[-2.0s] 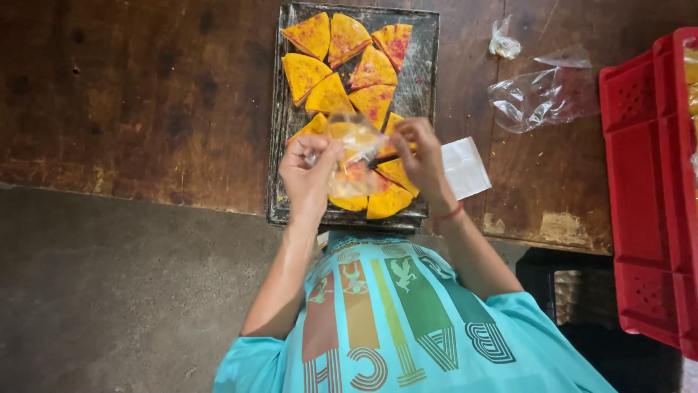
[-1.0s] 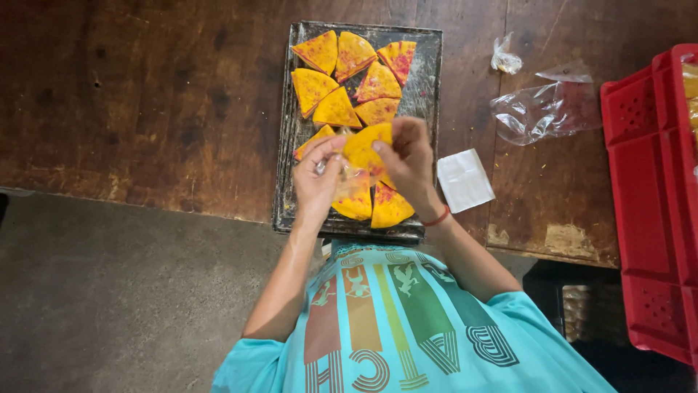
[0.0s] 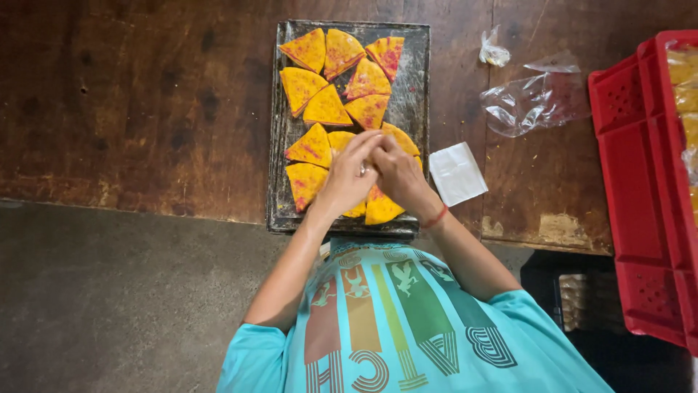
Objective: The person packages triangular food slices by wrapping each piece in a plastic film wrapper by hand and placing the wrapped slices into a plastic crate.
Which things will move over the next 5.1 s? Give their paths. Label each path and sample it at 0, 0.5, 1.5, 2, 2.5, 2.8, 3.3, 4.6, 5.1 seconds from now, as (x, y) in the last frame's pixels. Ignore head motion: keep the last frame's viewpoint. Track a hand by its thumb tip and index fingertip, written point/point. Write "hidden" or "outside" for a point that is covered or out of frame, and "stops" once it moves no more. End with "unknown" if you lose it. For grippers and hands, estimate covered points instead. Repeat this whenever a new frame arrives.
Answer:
yellow triangular slice: (371, 180) (367, 157) (353, 159) (365, 187) (352, 194) (388, 177) (409, 189) hidden hidden
clear plastic wrapper: (365, 175) (368, 148) (358, 143) (370, 175) (369, 154) (388, 157) (421, 166) hidden hidden
clear plastic wrapper: hidden hidden hidden hidden hidden hidden hidden (397, 194) (381, 164)
left hand: (369, 169)/(376, 136) (359, 153)/(361, 131) (354, 145)/(359, 148) (363, 160)/(370, 149) (372, 147)/(376, 149) (399, 153)/(395, 149) (420, 169)/(417, 168) (377, 163)/(373, 119) (343, 150)/(354, 125)
right hand: (373, 163)/(372, 157) (394, 156)/(396, 157) (370, 160)/(361, 159) (379, 153)/(376, 153) (388, 148)/(389, 140) (406, 154)/(408, 146) (426, 171)/(429, 163) (440, 146)/(432, 159) (403, 144)/(403, 151)

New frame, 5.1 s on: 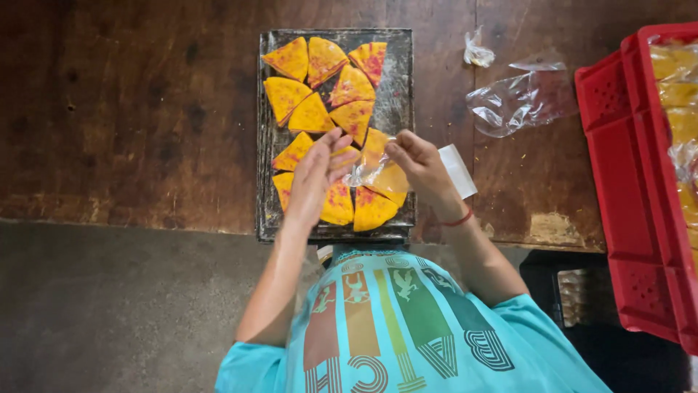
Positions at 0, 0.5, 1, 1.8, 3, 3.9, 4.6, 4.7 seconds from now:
yellow triangular slice: hidden hidden hidden (358, 157) (350, 158) (369, 166) (365, 200) (366, 202)
clear plastic wrapper: (369, 169) (365, 171) (315, 163) (296, 150) (344, 156) (362, 162) (359, 189) (360, 190)
left hand: (329, 157)/(340, 132) (354, 166)/(347, 155) (296, 163)/(298, 154) (317, 173)/(309, 146) (334, 173)/(330, 136) (320, 145)/(323, 135) (345, 171)/(349, 174) (351, 175)/(349, 172)
right hand: (389, 148)/(390, 155) (384, 159)/(392, 155) (341, 194)/(340, 169) (381, 145)/(384, 141) (371, 168)/(374, 164) (369, 158)/(368, 155) (351, 159)/(346, 155) (355, 158)/(347, 155)

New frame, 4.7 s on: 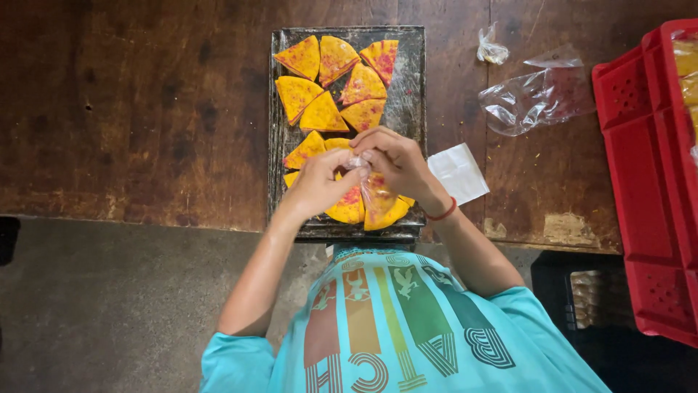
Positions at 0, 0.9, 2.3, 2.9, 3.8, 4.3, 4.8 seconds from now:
yellow triangular slice: (376, 199) (377, 177) hidden hidden hidden hidden hidden
clear plastic wrapper: (371, 186) (379, 165) hidden hidden hidden hidden hidden
clear plastic wrapper: hidden hidden (442, 156) (456, 155) (381, 195) (378, 181) (383, 168)
left hand: (362, 170)/(360, 168) (375, 151)/(377, 152) (386, 174)/(387, 166) (407, 170)/(396, 141) (361, 167)/(364, 163) (366, 158)/(367, 145) (362, 158)/(368, 158)
right hand: (367, 153)/(359, 151) (388, 158)/(390, 155) (451, 166)/(464, 150) (480, 141)/(483, 146) (387, 165)/(391, 172) (399, 150)/(396, 158) (389, 139)/(402, 143)

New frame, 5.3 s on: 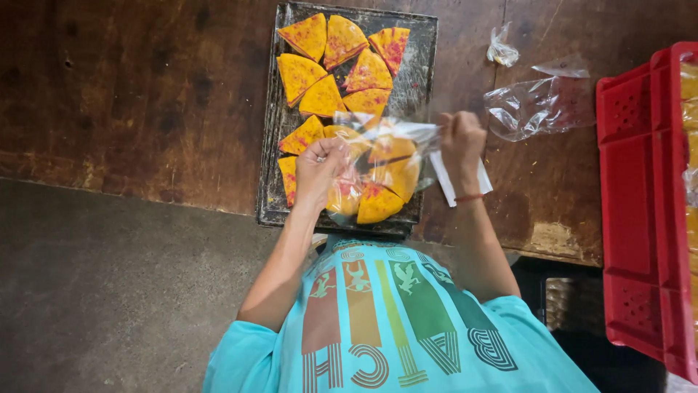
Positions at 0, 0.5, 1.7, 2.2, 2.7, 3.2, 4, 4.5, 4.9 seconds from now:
yellow triangular slice with red spots: (368, 104) (368, 104) (378, 97) (393, 99) (343, 143) (357, 158) (349, 137) (358, 238) (364, 199)
clear plastic wrapper: (371, 158) (365, 167) (340, 145) (337, 145) (336, 159) (354, 155) (351, 150) (362, 216) (367, 187)
small clear plastic film: (420, 136) (458, 128) stops
left hand: (341, 147)/(342, 148) (354, 156)/(357, 155) (323, 143)/(319, 116) (321, 146)/(317, 121) (337, 156)/(339, 115) (343, 179)/(339, 130) (344, 169)/(350, 167) (369, 209)/(368, 195) (370, 179)/(368, 171)
right hand: (443, 115)/(448, 122) (389, 137)/(395, 138) (392, 102)/(393, 92) (398, 112)/(394, 85) (355, 167)/(351, 138) (381, 168)/(374, 152) (372, 183)/(370, 180) (371, 203)/(372, 192) (378, 179)/(374, 173)

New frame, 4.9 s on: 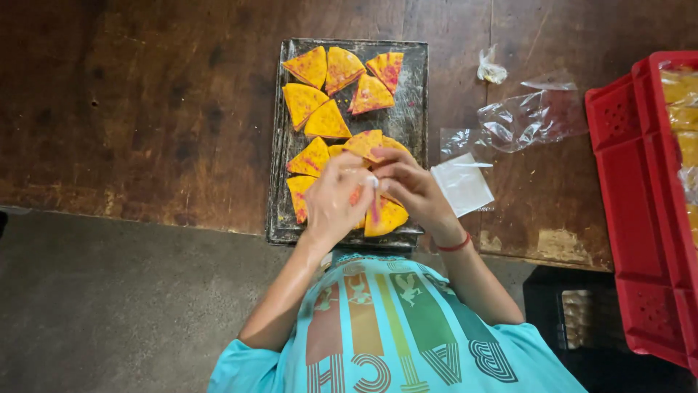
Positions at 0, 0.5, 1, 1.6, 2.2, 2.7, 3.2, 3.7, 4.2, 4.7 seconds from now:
yellow triangular slice with red spots: (369, 205) (378, 208) (526, 165) hidden hidden hidden hidden hidden hidden hidden
clear plastic wrapper: (371, 194) (380, 197) (538, 162) hidden hidden hidden hidden hidden hidden hidden
yellow triangular slice with red spots: (365, 143) (365, 143) (365, 143) (365, 143) (365, 143) (365, 143) (365, 143) (360, 138) (346, 156) (359, 159)
clear plastic wrapper: hidden hidden (372, 213) (381, 207) (389, 199) (384, 197) (372, 194) (318, 172) (336, 167) (357, 157)
left hand: (374, 186)/(371, 178) (381, 176)/(380, 178) (371, 183)/(372, 180) (388, 197)/(397, 175) (374, 188)/(378, 188) (370, 190)/(372, 188) (362, 195)/(360, 184) (318, 183)/(317, 161) (341, 169)/(330, 131) (346, 176)/(342, 141)
right hand: (381, 187)/(377, 181) (397, 180)/(393, 176) (597, 171)/(587, 172) (394, 209)/(387, 191) (406, 183)/(403, 182) (403, 181)/(404, 177) (382, 191)/(387, 187) (375, 146)/(370, 121) (360, 177)/(356, 153) (369, 180)/(370, 163)

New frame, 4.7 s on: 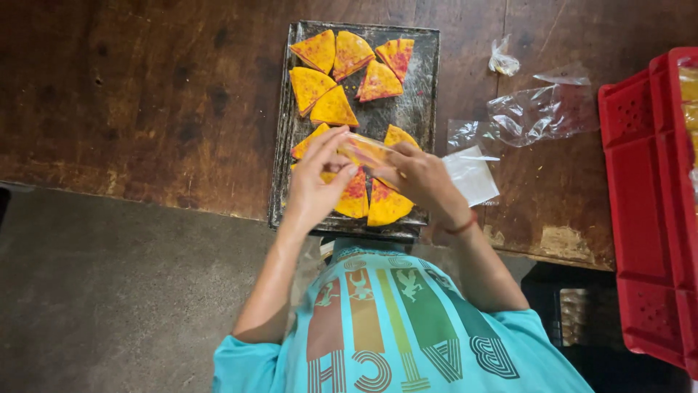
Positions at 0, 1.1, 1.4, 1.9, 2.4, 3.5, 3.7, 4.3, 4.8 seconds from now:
yellow triangular slice with red spots: (365, 153) (357, 200) (383, 205) (384, 193) (384, 199) (648, 120) outside hidden hidden
clear plastic wrapper: (363, 151) (359, 191) (381, 194) (381, 183) (383, 188) (651, 121) outside hidden hidden
clear plastic wrapper: hidden hidden hidden hidden hidden hidden hidden (477, 161) (463, 165)
left hand: (352, 169)/(349, 133) (360, 181)/(362, 185) (374, 185)/(374, 179) (375, 171)/(381, 174) (377, 174)/(386, 175) (406, 189)/(410, 182) (408, 195)/(410, 187) (403, 196)/(403, 187) (528, 359)/(571, 361)
right hand: (375, 174)/(376, 156) (375, 190)/(370, 186) (384, 172)/(378, 175) (383, 179)/(385, 167) (394, 185)/(392, 173) outside/(696, 137) outside (668, 61)/(685, 51) (465, 148)/(474, 136)

